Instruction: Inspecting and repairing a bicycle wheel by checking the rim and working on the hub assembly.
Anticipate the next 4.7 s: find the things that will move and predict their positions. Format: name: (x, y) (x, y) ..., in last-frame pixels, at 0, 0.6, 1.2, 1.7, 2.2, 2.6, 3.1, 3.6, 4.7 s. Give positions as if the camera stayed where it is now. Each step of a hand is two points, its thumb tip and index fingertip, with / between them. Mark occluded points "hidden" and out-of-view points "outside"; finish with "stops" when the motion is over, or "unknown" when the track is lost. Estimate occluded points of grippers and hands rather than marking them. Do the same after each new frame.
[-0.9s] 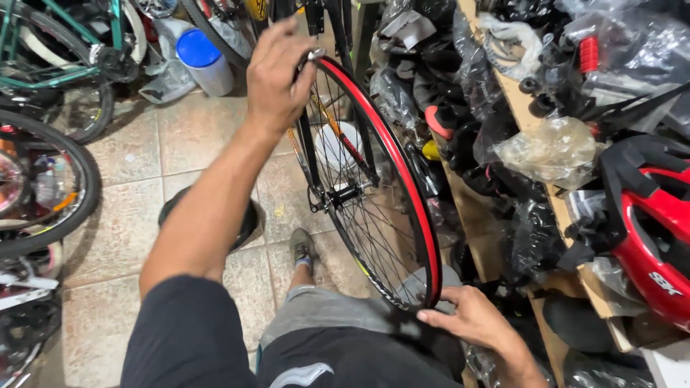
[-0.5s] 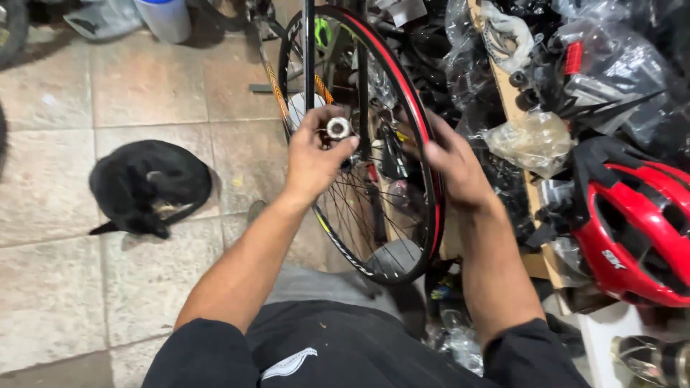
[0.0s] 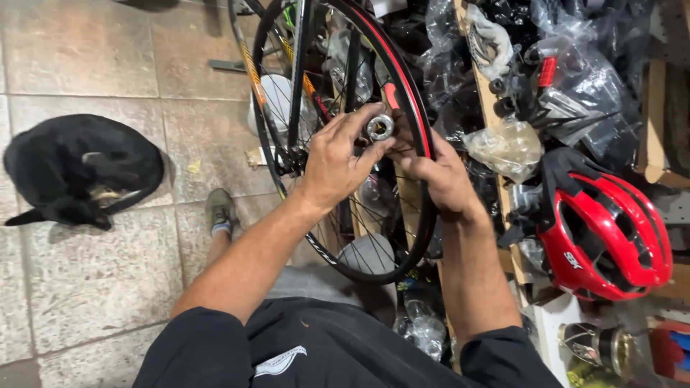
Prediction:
round silver spoke wrench: (379, 127) (393, 137) (400, 126) (399, 124) (402, 126) (400, 123) (401, 127) (388, 141) (381, 92)
left hand: (391, 143)/(381, 109) (391, 151)/(394, 127) (397, 144)/(403, 126) (393, 121)/(395, 114) (410, 137)/(405, 115) (402, 123)/(405, 121) (401, 122)/(393, 142) (385, 150)/(384, 141) (389, 105)/(377, 81)
right hand: (404, 165)/(398, 129) (399, 175)/(393, 141) (404, 170)/(404, 123) (406, 173)/(426, 117) (410, 161)/(431, 116) (403, 164)/(428, 115) (405, 172)/(418, 125) (407, 185)/(418, 130) (410, 173)/(404, 117)

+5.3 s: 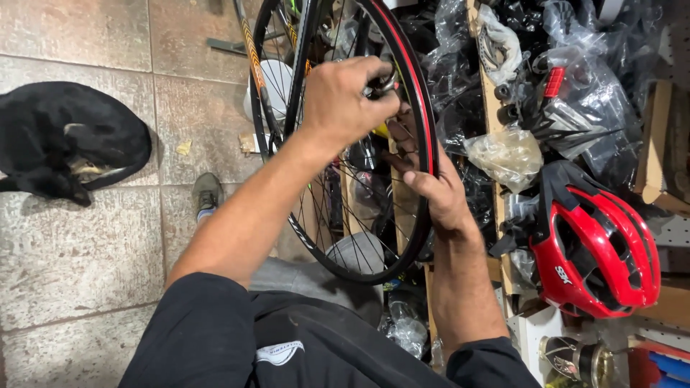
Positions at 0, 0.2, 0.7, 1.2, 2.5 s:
round silver spoke wrench: (381, 83) (392, 83) (393, 89) (395, 85) (399, 118)
left hand: (391, 85)/(388, 66) (396, 94)/(392, 74) (395, 81)/(398, 85) (389, 75)/(391, 67) (406, 129)/(405, 122)
right hand: (405, 175)/(398, 115) (405, 159)/(413, 84) (406, 161)/(415, 94) (411, 146)/(421, 98) (401, 165)/(421, 97)

